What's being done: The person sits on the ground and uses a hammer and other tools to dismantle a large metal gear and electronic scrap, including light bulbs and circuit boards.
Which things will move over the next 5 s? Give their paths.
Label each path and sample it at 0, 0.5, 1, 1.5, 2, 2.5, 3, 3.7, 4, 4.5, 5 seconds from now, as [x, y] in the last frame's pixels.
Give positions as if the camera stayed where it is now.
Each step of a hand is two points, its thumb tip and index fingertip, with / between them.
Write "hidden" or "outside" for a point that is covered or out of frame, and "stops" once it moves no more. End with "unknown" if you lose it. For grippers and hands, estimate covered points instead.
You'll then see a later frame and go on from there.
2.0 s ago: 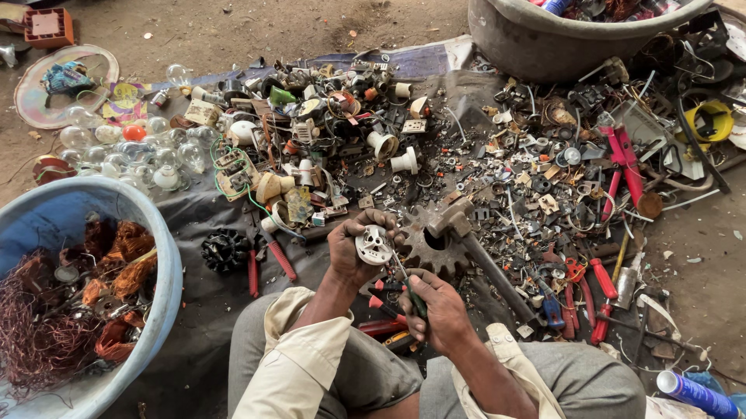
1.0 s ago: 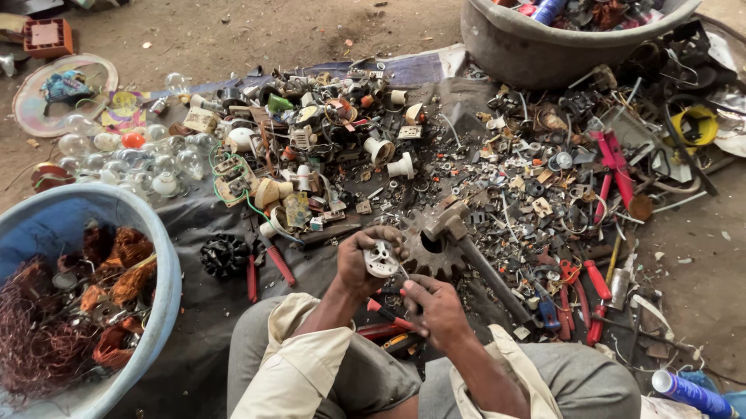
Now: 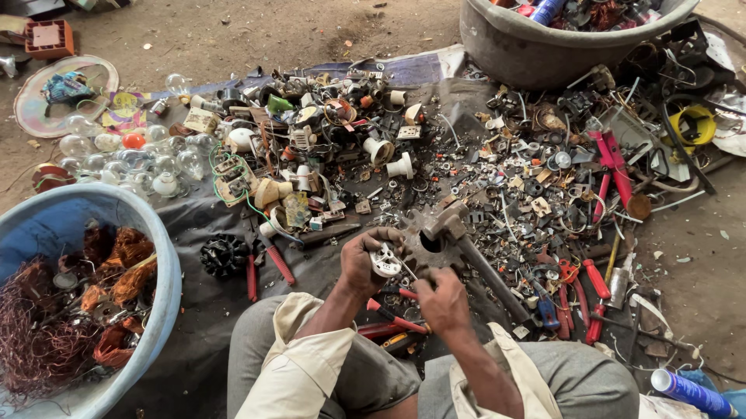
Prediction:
round white electrical socket: [386, 261] [385, 260] [384, 259] [386, 261] [403, 266] [398, 256] [397, 261] stops
green-handled screwdriver: [421, 283] [422, 284] [423, 284] [427, 281] [431, 266] [438, 281] [432, 282] [440, 282] [438, 280] [439, 279] [446, 282]
left hand: [375, 244]/[393, 235] [374, 243]/[393, 234] [373, 242]/[390, 233] [378, 244]/[395, 236] [400, 247]/[416, 241] [398, 237]/[407, 236] [400, 241]/[408, 239] [401, 240]/[409, 240] [401, 239]/[409, 240] [402, 240]/[408, 242] [407, 243]/[413, 246]
right hand: [418, 280]/[416, 280] [415, 280]/[423, 276] [413, 282]/[420, 275] [417, 276]/[421, 262] [419, 265]/[419, 259] [435, 284]/[430, 269] [430, 284]/[425, 274] [434, 281]/[438, 275] [431, 283]/[440, 270] [434, 279]/[441, 271] [436, 279]/[445, 275]

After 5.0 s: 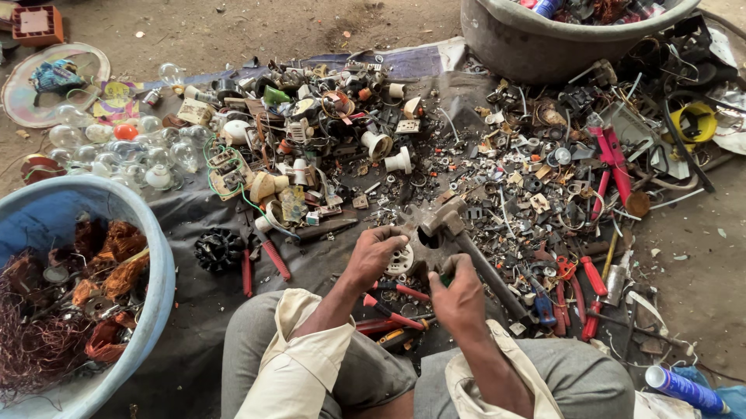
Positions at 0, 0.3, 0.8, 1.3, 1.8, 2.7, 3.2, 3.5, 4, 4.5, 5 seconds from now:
round white electrical socket: [399, 258] [404, 263] [404, 263] [413, 252] [409, 252] [410, 251] [407, 248] [406, 249] [405, 250] [411, 261] [407, 266]
green-handled screwdriver: [443, 277] [430, 270] [435, 263] [442, 258] [440, 257] [438, 257] [436, 256] [434, 257] [433, 257] [439, 258] [431, 267]
left hand: [404, 237]/[410, 240] [411, 247]/[416, 247] [395, 228]/[413, 233] [410, 246]/[419, 247] [407, 237]/[417, 252] [407, 236]/[413, 253] [394, 227]/[410, 237] [392, 228]/[406, 239] [391, 229]/[403, 238] [400, 229]/[414, 247] [408, 249]/[418, 244]
right hand: [433, 273]/[442, 270] [417, 262]/[418, 262] [420, 263]/[419, 256] [425, 255]/[424, 255] [426, 254]/[424, 252] [425, 256]/[422, 253] [424, 257]/[420, 254] [424, 260]/[419, 254] stops

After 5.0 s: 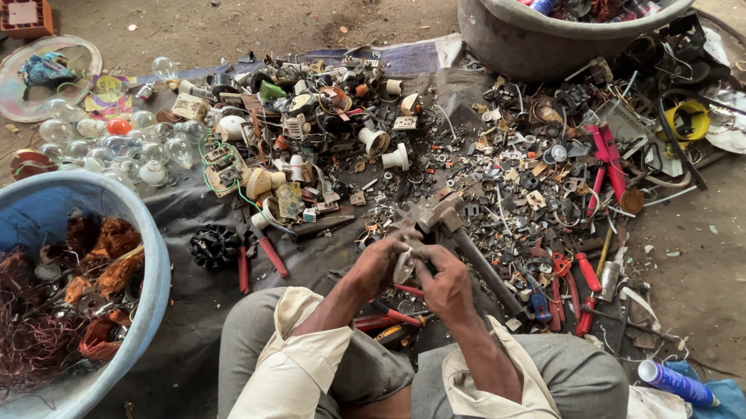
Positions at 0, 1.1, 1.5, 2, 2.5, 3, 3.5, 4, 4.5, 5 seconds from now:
round white electrical socket: [404, 264] [391, 255] [403, 257] [401, 269] [397, 267] [392, 253] [394, 252] [398, 253] [414, 248] [419, 248]
green-handled screwdriver: [429, 265] [416, 285] [424, 270] [420, 270] [421, 269] [413, 287] [419, 286] [419, 286] [430, 263] [440, 254]
left hand: [405, 247]/[416, 243] [367, 221]/[395, 245] [392, 230]/[416, 223] [400, 228]/[425, 253] [384, 225]/[411, 255] [362, 220]/[395, 243] [369, 219]/[402, 242] [373, 223]/[405, 241] [390, 231]/[413, 236] [407, 242]/[412, 231]
right hand: [417, 259]/[415, 254] [408, 280]/[404, 265] [407, 266]/[407, 255] [411, 266]/[414, 261] [406, 260]/[412, 256] [409, 288]/[401, 275] [414, 285]/[411, 268] [413, 285]/[406, 273] [413, 265]/[419, 253] [423, 261]/[429, 243]

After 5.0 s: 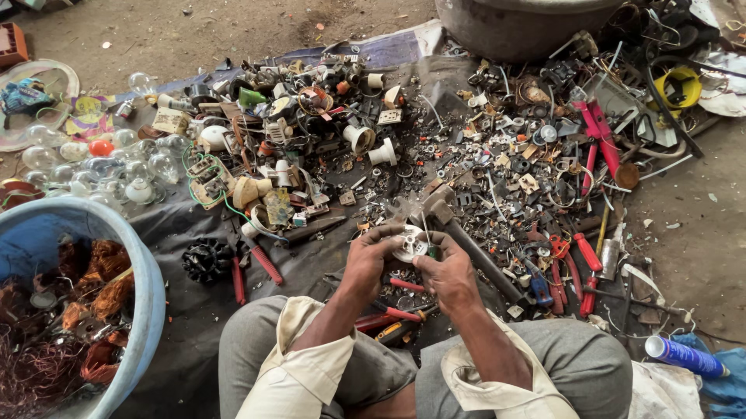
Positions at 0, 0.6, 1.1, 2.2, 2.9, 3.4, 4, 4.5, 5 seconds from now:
round white electrical socket: [410, 243] [412, 242] [397, 230] [395, 231] [394, 232] [394, 229] [395, 230] [393, 228] [387, 252]
green-handled screwdriver: [431, 248] [429, 249] [423, 267] [423, 266] [420, 265] [422, 263] [423, 265] [427, 255] [403, 278]
left hand: [397, 238]/[402, 227] [397, 238]/[403, 229] [384, 228]/[386, 221] [389, 232]/[387, 219] [390, 232]/[387, 219] [388, 230]/[386, 217] [388, 233]/[385, 219] [383, 231]/[384, 220] [381, 223]/[397, 223]
right hand: [414, 257]/[419, 238] [415, 256]/[419, 237] [412, 266]/[413, 251] [410, 267]/[413, 251] [409, 267]/[423, 250] [412, 266]/[425, 251] [416, 265]/[425, 252] [418, 259]/[428, 241] [388, 274]/[388, 255]

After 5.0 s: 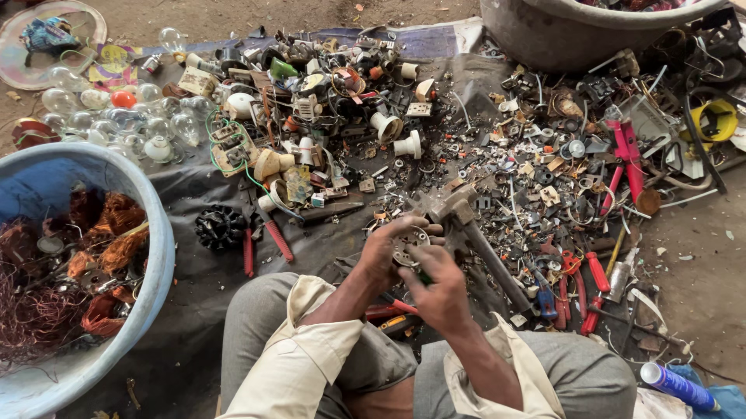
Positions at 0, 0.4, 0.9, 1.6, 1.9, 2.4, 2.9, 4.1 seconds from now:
green-handled screwdriver: [423, 274] [436, 269] [432, 270] [436, 271] [438, 270] [440, 268] stops
left hand: [406, 216]/[422, 219] [395, 209]/[417, 213] [417, 224]/[432, 230] [407, 215]/[434, 244] stops
right hand: [409, 268]/[411, 249] [434, 273]/[432, 258] [424, 269]/[424, 255] [428, 272]/[431, 260] [432, 267]/[443, 254] [429, 270]/[447, 259] [430, 272]/[448, 254] [436, 270]/[448, 258]

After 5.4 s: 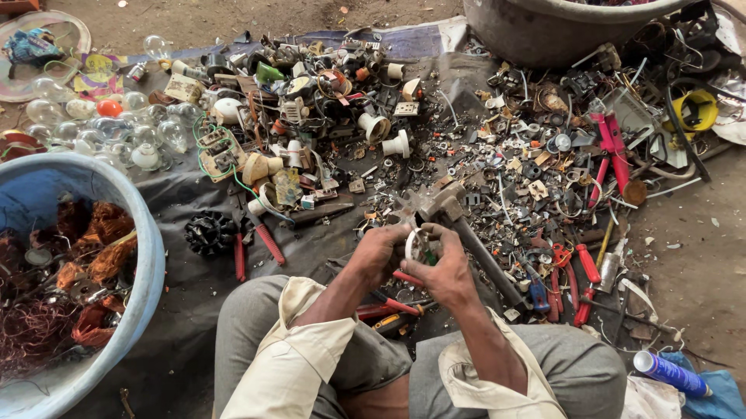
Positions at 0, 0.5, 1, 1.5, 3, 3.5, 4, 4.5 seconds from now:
round white electrical socket: [414, 246] [417, 242] [412, 257] [424, 267] [416, 266] [414, 268] [471, 259] [401, 332]
green-handled screwdriver: [429, 253] [433, 245] [434, 255] [447, 274] hidden hidden hidden hidden
left hand: [407, 226]/[416, 230] [406, 235]/[417, 224] [392, 239]/[401, 243] [388, 249]/[398, 249] [405, 271]/[409, 267] [414, 285]/[411, 273] [406, 305]/[422, 310] [368, 259]/[409, 264]
right hand: [404, 265]/[428, 226] [411, 265]/[423, 221] [404, 273]/[421, 240] [442, 262]/[415, 245] [416, 254]/[405, 255] [403, 261]/[408, 256] [475, 230]/[457, 235] [440, 258]/[435, 253]

